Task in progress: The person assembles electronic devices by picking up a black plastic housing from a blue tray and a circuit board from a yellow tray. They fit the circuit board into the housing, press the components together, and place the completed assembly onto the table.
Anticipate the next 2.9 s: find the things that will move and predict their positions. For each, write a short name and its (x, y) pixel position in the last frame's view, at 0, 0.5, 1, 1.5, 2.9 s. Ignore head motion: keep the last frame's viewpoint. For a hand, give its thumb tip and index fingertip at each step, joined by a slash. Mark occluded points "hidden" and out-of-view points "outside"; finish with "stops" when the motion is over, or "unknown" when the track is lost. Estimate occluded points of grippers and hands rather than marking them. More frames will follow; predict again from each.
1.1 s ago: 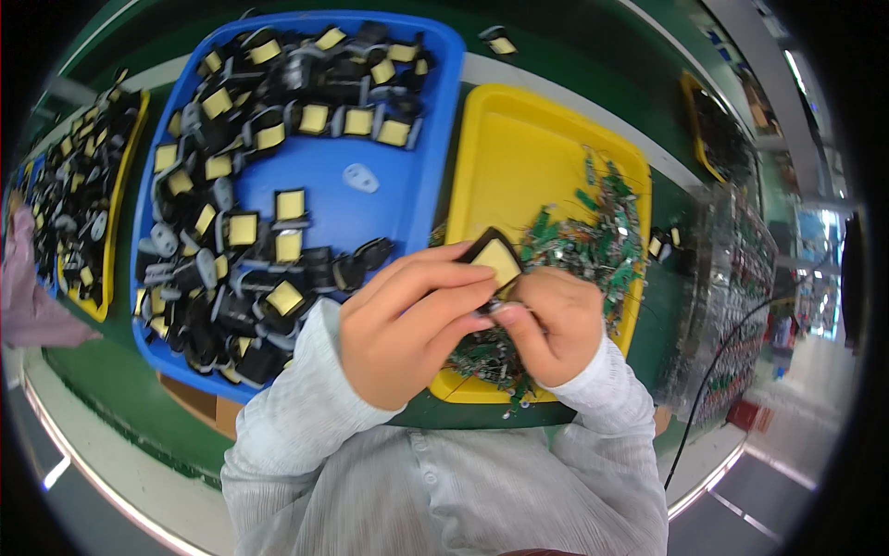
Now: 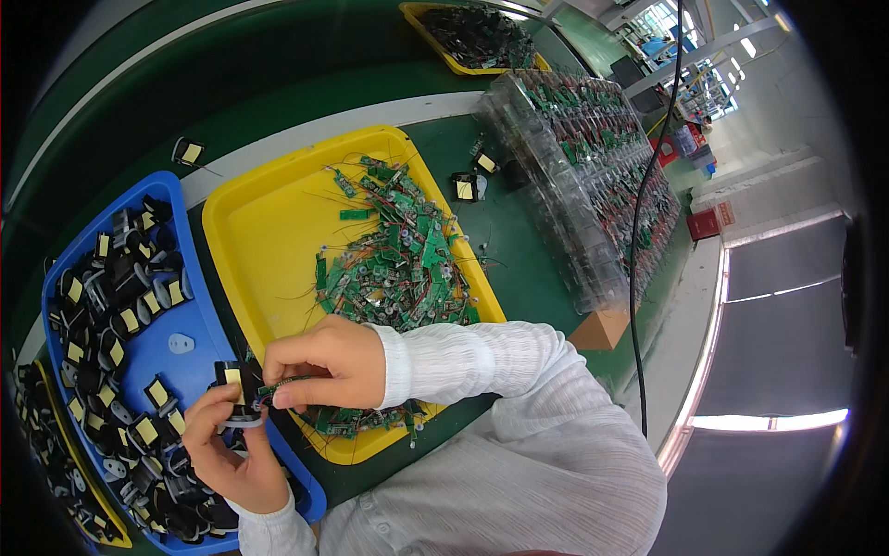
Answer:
black plastic housing with gray cap: (239, 389) (273, 406) (282, 399) (296, 399) (289, 391)
green circuit board with wires: (272, 392) (283, 389) (301, 387) (311, 398) (310, 401)
left hand: (255, 414)/(227, 400) (254, 405)/(249, 371) (270, 402)/(261, 372) (289, 400)/(276, 371) (288, 416)/(274, 356)
right hand: (280, 407)/(288, 389) (297, 393)/(286, 378) (312, 393)/(297, 374) (319, 405)/(304, 375) (324, 407)/(326, 392)

